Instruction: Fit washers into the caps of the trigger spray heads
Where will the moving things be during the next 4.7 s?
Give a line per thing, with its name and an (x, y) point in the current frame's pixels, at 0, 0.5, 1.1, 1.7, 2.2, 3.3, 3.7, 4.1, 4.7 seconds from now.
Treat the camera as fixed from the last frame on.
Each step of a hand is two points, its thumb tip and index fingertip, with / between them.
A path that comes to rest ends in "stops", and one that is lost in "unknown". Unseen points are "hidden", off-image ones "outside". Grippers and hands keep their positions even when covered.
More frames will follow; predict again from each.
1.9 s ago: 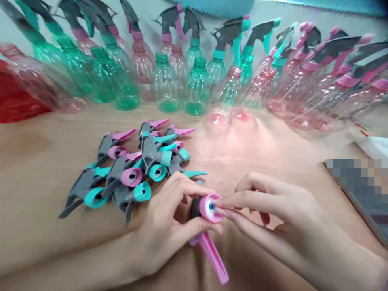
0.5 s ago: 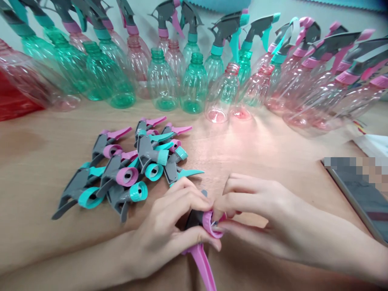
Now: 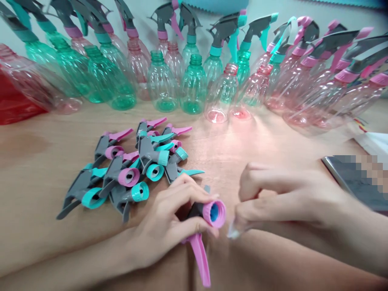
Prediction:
pink and grey trigger spray head: (200, 226) (202, 224) (199, 222) (200, 224) (200, 224) (202, 230) (202, 231) (196, 240) (174, 211)
white ring washer: (233, 232) (216, 208) (213, 210) (213, 212) (213, 213) (216, 217) (213, 216) (213, 214) (190, 184)
left hand: (218, 229)/(216, 213) (215, 227)/(214, 201) (213, 220)/(216, 200) (216, 230)/(215, 204) (216, 226)/(215, 205) (219, 231)/(219, 205) (220, 231)/(218, 206) (217, 226)/(221, 209) (146, 222)/(157, 204)
right hand: (247, 226)/(231, 242) (232, 213)/(225, 226) (233, 213)/(224, 218) (232, 217)/(236, 225) (227, 214)/(228, 218) (229, 223)/(227, 222) (224, 222)/(218, 227) (213, 241)/(220, 206) (189, 202)/(191, 187)

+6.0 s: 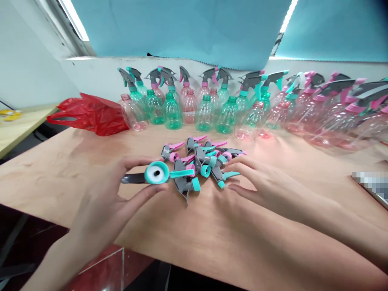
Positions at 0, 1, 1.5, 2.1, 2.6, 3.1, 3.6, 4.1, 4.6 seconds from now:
teal and grey trigger spray head: (158, 175) (248, 196) (243, 191) (245, 193) (244, 193) (251, 200) (250, 202) (252, 200) (241, 188)
white ring washer: (157, 173) (250, 182) (244, 186) (252, 193) (249, 190) (254, 201) (255, 205) (262, 199) hidden
left hand: (163, 185)/(153, 162) (259, 192)/(255, 182) (253, 203)/(249, 182) (256, 213)/(248, 178) (258, 212)/(249, 188) (258, 214)/(255, 193) (250, 214)/(255, 190) (257, 213)/(256, 194) (249, 198)/(247, 178)
right hand: (233, 185)/(225, 179) (238, 164)/(231, 157) (262, 161)/(254, 163) (259, 199)/(262, 193) (252, 203)/(269, 188) (254, 212)/(260, 202) (246, 205)/(236, 197) (257, 204)/(251, 199) unknown

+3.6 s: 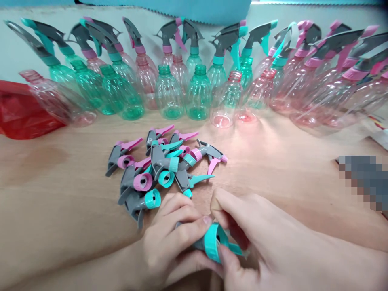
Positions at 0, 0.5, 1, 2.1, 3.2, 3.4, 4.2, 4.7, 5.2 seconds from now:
teal and grey trigger spray head: (211, 242) (214, 240) (201, 218) (202, 214) (201, 215) (203, 222) (216, 240) (313, 185) (310, 165)
white ring washer: (219, 242) (229, 230) hidden (211, 213) (207, 214) (210, 222) hidden hidden hidden
left hand: (210, 260)/(218, 224) (218, 264)/(220, 229) (211, 233)/(207, 207) (208, 228)/(205, 201) (210, 238)/(205, 205) (214, 246)/(210, 214) (223, 244)/(209, 205) (211, 231)/(210, 204) (204, 197)/(203, 182)
right hand: (207, 241)/(199, 222) (222, 240)/(216, 231) unknown

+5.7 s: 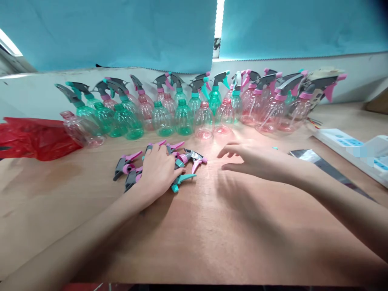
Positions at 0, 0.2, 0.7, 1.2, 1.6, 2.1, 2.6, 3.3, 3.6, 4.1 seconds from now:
teal and grey trigger spray head: (179, 175) (177, 176) (192, 189) (194, 203) (194, 203) (194, 202) (194, 204) (190, 202) stops
white ring washer: hidden (180, 168) (193, 182) (201, 192) (201, 194) (201, 192) (201, 194) hidden hidden hidden
left hand: (185, 167)/(173, 168) (181, 172)/(174, 168) (195, 188)/(195, 176) (200, 199)/(201, 191) (204, 205)/(203, 189) (205, 204)/(205, 190) (206, 207)/(203, 191) (198, 195)/(198, 189) (197, 193)/(198, 184) (197, 192)/(200, 188)
right hand: (223, 167)/(220, 160) (210, 165)/(206, 163) (205, 168)/(201, 172) (205, 192)/(208, 192) (203, 196)/(208, 187) (203, 200)/(209, 185) (202, 198)/(209, 182) (203, 200)/(207, 189) (204, 194)/(205, 186) (213, 195)/(203, 196)

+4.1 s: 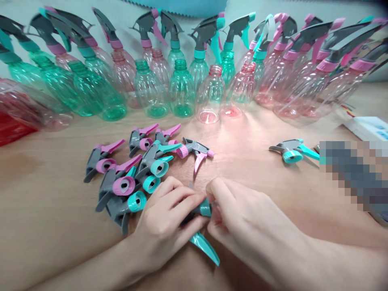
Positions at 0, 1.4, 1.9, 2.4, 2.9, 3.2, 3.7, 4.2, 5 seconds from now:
teal and grey trigger spray head: (195, 218) (194, 209) (192, 207) (192, 208) (194, 213) (195, 214) (196, 213) (197, 210) (207, 213)
white ring washer: hidden (203, 198) (200, 196) (199, 197) (203, 203) (206, 204) (207, 205) (207, 203) (215, 210)
left hand: (204, 208)/(207, 202) (200, 204)/(203, 189) (201, 204)/(203, 186) (208, 212)/(204, 189) (210, 218)/(208, 198) (210, 220)/(211, 198) (209, 215)/(212, 205) (211, 217)/(213, 193) (215, 211)/(208, 189)
right hand: (226, 213)/(214, 217) (217, 196)/(204, 194) (213, 199)/(197, 178) (208, 201)/(193, 171) (218, 208)/(195, 184) (217, 204)/(206, 191) (224, 198)/(216, 201) (224, 196)/(211, 200) (219, 259)/(218, 206)

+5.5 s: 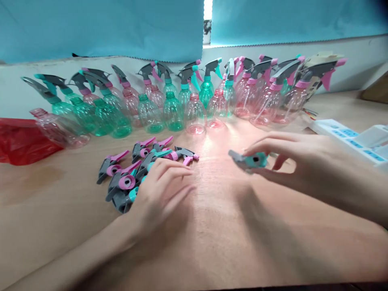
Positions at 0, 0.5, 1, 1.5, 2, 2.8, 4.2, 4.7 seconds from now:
pink and grey trigger spray head: (185, 154) (185, 154) (186, 154) (179, 194) (182, 203) (184, 208) (182, 204) (181, 200)
teal and grey trigger spray head: (250, 162) (272, 181) (264, 167) stops
white ring washer: hidden hidden hidden (184, 182) (184, 191) (188, 195) (190, 191) (188, 189)
left hand: (192, 185)/(192, 174) (177, 163)/(175, 151) (177, 159)/(174, 153) (190, 192)/(186, 171) (193, 200)/(190, 183) (198, 208)/(190, 204) (191, 194)/(190, 186) (190, 194)/(191, 184)
right hand: (256, 169)/(247, 163) (271, 186)/(259, 183) (253, 175)/(249, 165) (186, 232)/(182, 210) (189, 194)/(196, 195) (187, 203)/(189, 180) (197, 196)/(195, 186) (196, 191)/(198, 189)

